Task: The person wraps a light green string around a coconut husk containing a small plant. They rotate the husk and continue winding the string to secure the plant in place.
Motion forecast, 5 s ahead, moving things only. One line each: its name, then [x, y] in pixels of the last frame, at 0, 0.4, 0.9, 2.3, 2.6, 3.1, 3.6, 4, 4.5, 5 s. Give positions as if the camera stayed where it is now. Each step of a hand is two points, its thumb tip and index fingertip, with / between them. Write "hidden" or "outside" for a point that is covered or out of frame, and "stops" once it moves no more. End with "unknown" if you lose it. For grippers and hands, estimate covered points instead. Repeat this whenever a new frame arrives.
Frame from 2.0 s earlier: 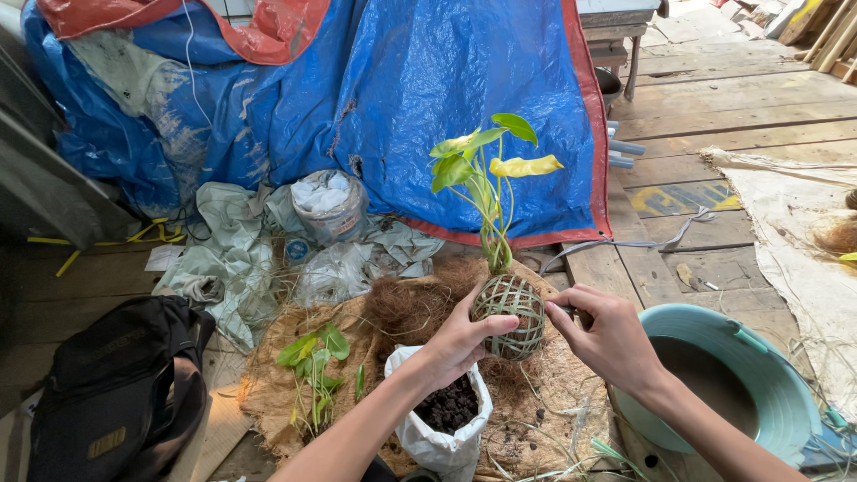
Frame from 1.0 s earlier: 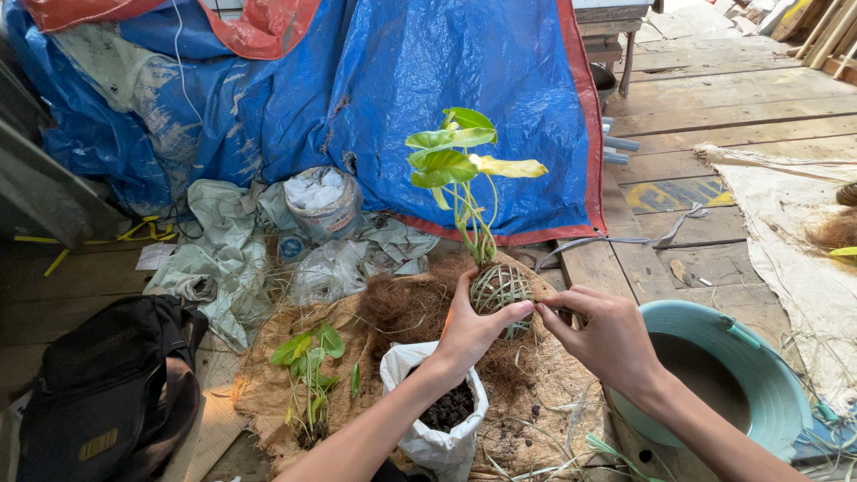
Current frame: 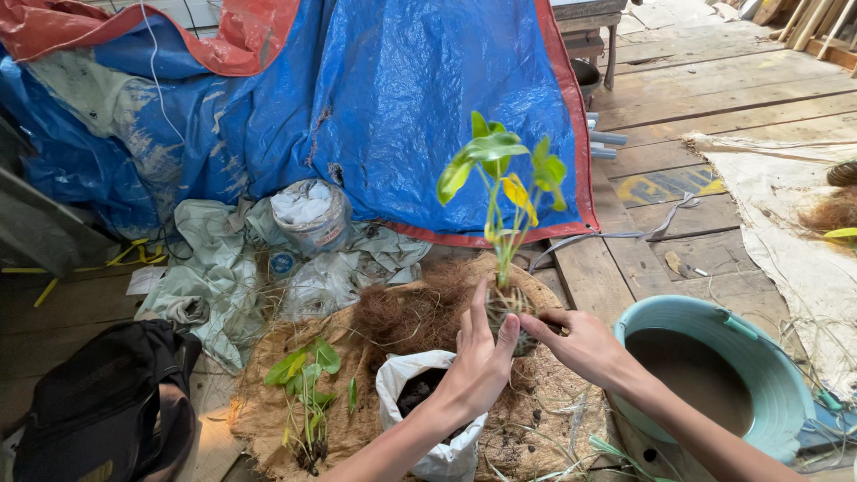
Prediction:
leafy plant in a string-wrapped coconut husk ball: [510, 311] [523, 321] [496, 320] [499, 312] [488, 314] [480, 302] [483, 318] [505, 301] [484, 298] [507, 298]
light green string: [528, 315] [543, 313] [528, 319] [527, 304] [519, 307] [510, 278] [509, 300] [525, 280] [513, 289] [528, 282]
left hand: [513, 317]/[476, 277] [472, 283]/[481, 282] [477, 282]/[514, 307] [496, 289]/[503, 293] [489, 300]/[488, 285] [495, 300]/[480, 278] [497, 302]/[479, 292] [504, 287]/[489, 277] [504, 288]/[476, 267] [480, 272]/[496, 276]
right hand: [523, 321]/[536, 327] [550, 311]/[556, 346] [534, 323]/[534, 332] [516, 318]/[520, 331] [524, 305]/[526, 312] [516, 281]/[517, 277] [521, 311]/[518, 303] [532, 296]/[532, 278] [516, 308]/[517, 287] [516, 306]/[525, 282]

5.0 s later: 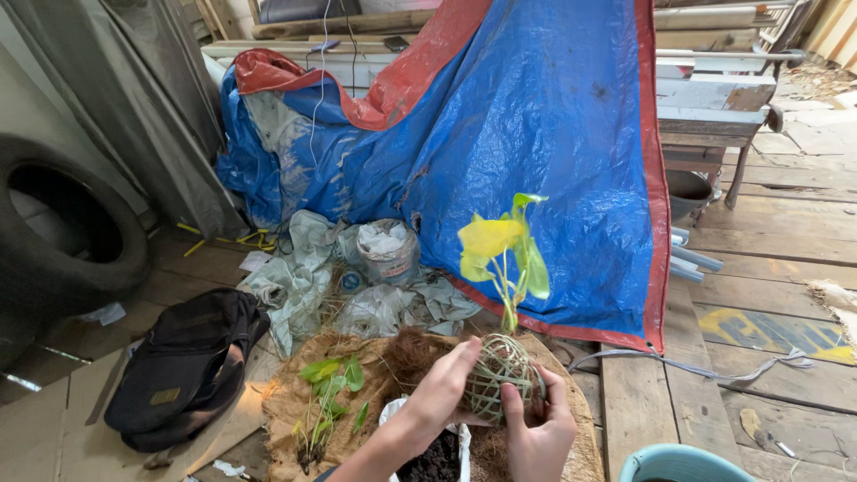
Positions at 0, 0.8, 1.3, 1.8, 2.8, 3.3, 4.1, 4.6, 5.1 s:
leafy plant in a string-wrapped coconut husk ball: [501, 375] [469, 402] [466, 399] [478, 402] [492, 362] [500, 392] [488, 391] [470, 390] [464, 378]
light green string: [530, 368] [495, 389] [490, 399] [492, 404] [525, 369] [525, 379] [522, 405] [479, 402] [485, 396]
left hand: [474, 339]/[497, 350] [453, 365]/[485, 373] [444, 369]/[475, 366] [458, 365]/[489, 363] [477, 377]/[463, 326] [481, 358]/[508, 362] [467, 362]/[495, 373] [446, 371]/[449, 363] [446, 365]/[455, 350]
right hand: [509, 386]/[529, 367] [491, 413]/[504, 389] [493, 408]/[505, 403] [490, 408]/[508, 414] [503, 366]/[536, 372] [517, 390]/[523, 382] [528, 415]/[533, 410] [483, 413]/[490, 401] [483, 418]/[491, 398]

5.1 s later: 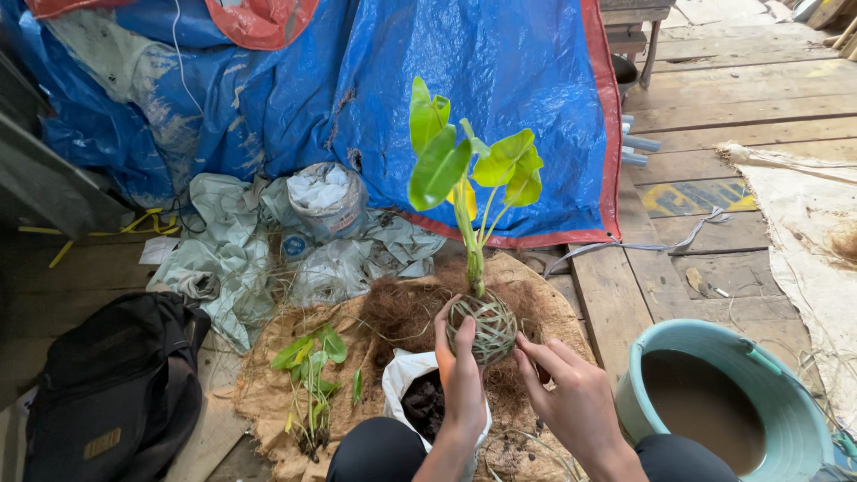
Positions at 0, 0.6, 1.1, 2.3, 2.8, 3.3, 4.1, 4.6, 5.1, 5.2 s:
leafy plant in a string-wrapped coconut husk ball: [482, 325] [534, 328] [508, 357] [479, 339] [489, 351] [472, 343] [463, 338] [470, 335] [476, 343] [475, 343]
light green string: [514, 339] [554, 329] [534, 346] [508, 350] [517, 344] [508, 328] [499, 345] [517, 347] [514, 354] [514, 357]
left hand: [465, 319]/[460, 299] [527, 366]/[503, 320] [475, 339]/[518, 332] [499, 354]/[468, 313] [477, 338]/[493, 331] [450, 332]/[457, 323] [442, 333]/[439, 324] [457, 331]/[441, 313] [475, 345]/[444, 320] [474, 347]/[443, 319]
right hand: [519, 361]/[520, 338] [531, 354]/[542, 334] [523, 376]/[511, 349] [508, 354]/[502, 351] [504, 353]/[509, 373] [512, 330]/[490, 349] [512, 355]/[503, 347] [528, 355]/[522, 346] [519, 361]/[522, 350] [519, 364]/[522, 350]

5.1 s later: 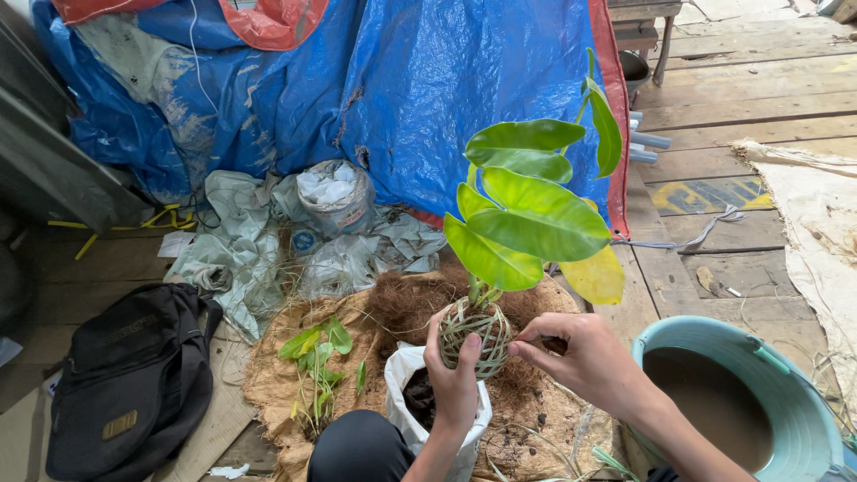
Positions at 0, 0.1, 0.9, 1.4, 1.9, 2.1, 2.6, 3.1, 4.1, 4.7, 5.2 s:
leafy plant in a string-wrapped coconut husk ball: [475, 335] [474, 335] [480, 340] [472, 354] [478, 382] [484, 378] [522, 304] [508, 313] [492, 317] [497, 311] [510, 314]
light green string: [509, 344] [509, 347] [507, 350] [496, 360] [504, 388] [515, 388] [554, 313] [545, 321] [524, 326] [531, 316] [532, 314]
left hand: [473, 337]/[444, 312] [472, 338]/[444, 312] [463, 337]/[456, 316] [450, 340]/[471, 338] [449, 359]/[480, 357] [462, 360]/[488, 353] [518, 313]/[527, 276] [522, 330]/[508, 287] [500, 336]/[493, 287] [520, 334]/[490, 285] [523, 337]/[487, 282]
right hand: [514, 350]/[518, 340] [513, 353]/[517, 340] [509, 357]/[514, 350] [497, 366]/[501, 360] [508, 393]/[514, 393] [518, 392]/[525, 393] [562, 319]/[563, 315] [547, 325]/[555, 318] [530, 333]/[542, 326] [537, 324]/[535, 312] [529, 320]/[545, 317]

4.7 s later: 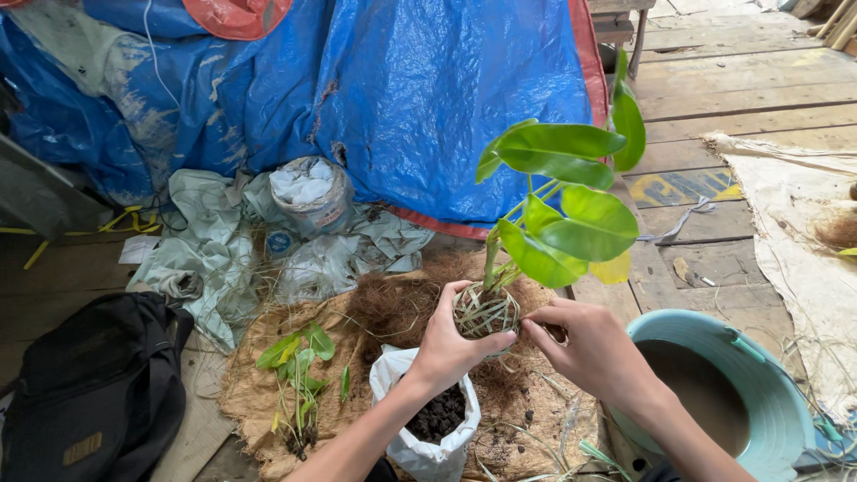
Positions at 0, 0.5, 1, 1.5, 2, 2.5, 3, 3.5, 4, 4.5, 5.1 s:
leafy plant in a string-wrapped coconut husk ball: [486, 315] [498, 316] [506, 314] [489, 324] [491, 337] [481, 314] [464, 306] [469, 309] [473, 312] [469, 313] [477, 307]
light green string: [521, 319] [521, 315] [533, 307] [514, 307] [516, 315] [512, 302] [494, 297] stops
left hand: [510, 338]/[477, 287] [513, 341]/[474, 283] [511, 345]/[490, 282] [479, 312]/[498, 321] [491, 348]/[497, 314] [490, 323]/[481, 290] [472, 305]/[464, 284] [469, 303]/[463, 287] [451, 294]/[473, 288] [444, 291]/[479, 299] [449, 279]/[485, 284]
right hand: [528, 327]/[525, 314] [519, 322]/[533, 317] [515, 336]/[533, 299] [497, 357]/[504, 318] [504, 376]/[504, 312] [515, 331]/[514, 296] [501, 329]/[495, 291] [501, 330]/[498, 292] [505, 329]/[504, 295] [498, 334]/[501, 299] [507, 309]/[504, 293]

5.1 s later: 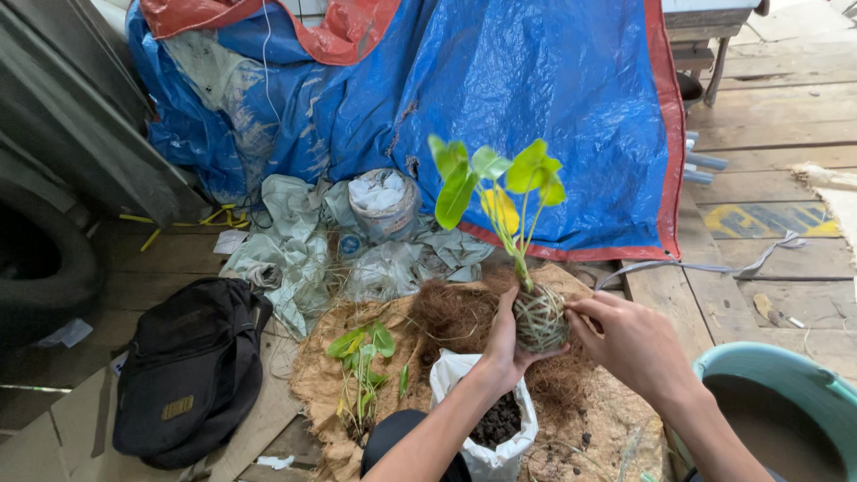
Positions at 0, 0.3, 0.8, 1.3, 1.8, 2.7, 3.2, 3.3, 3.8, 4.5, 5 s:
leafy plant in a string-wrapped coconut husk ball: [540, 317] [538, 307] [584, 302] [558, 323] [547, 306] [539, 303] [538, 313] [540, 314] [545, 312] [568, 317] [557, 314]
light green string: [565, 308] [562, 305] [612, 289] [581, 309] [573, 306] [563, 305] [565, 314] [573, 315] [584, 320] [609, 292] [618, 311]
left hand: [514, 288]/[548, 296] [509, 283]/[543, 289] [543, 301]/[554, 289] [545, 296]/[552, 300] [526, 281]/[540, 285] [518, 281]/[530, 285] [517, 289]/[500, 287] [522, 299]/[528, 301] [541, 297]/[537, 286] [545, 287]/[561, 290] [526, 281]/[567, 293]
right hand: [573, 319]/[570, 304] [560, 324]/[566, 297] [577, 318]/[597, 289] [556, 344]/[581, 305] [577, 322]/[578, 305] [559, 316]/[569, 305] [570, 326]/[572, 317] [581, 320]/[584, 319] [600, 336]/[600, 326] [657, 316]/[637, 293] [660, 337]/[649, 318]

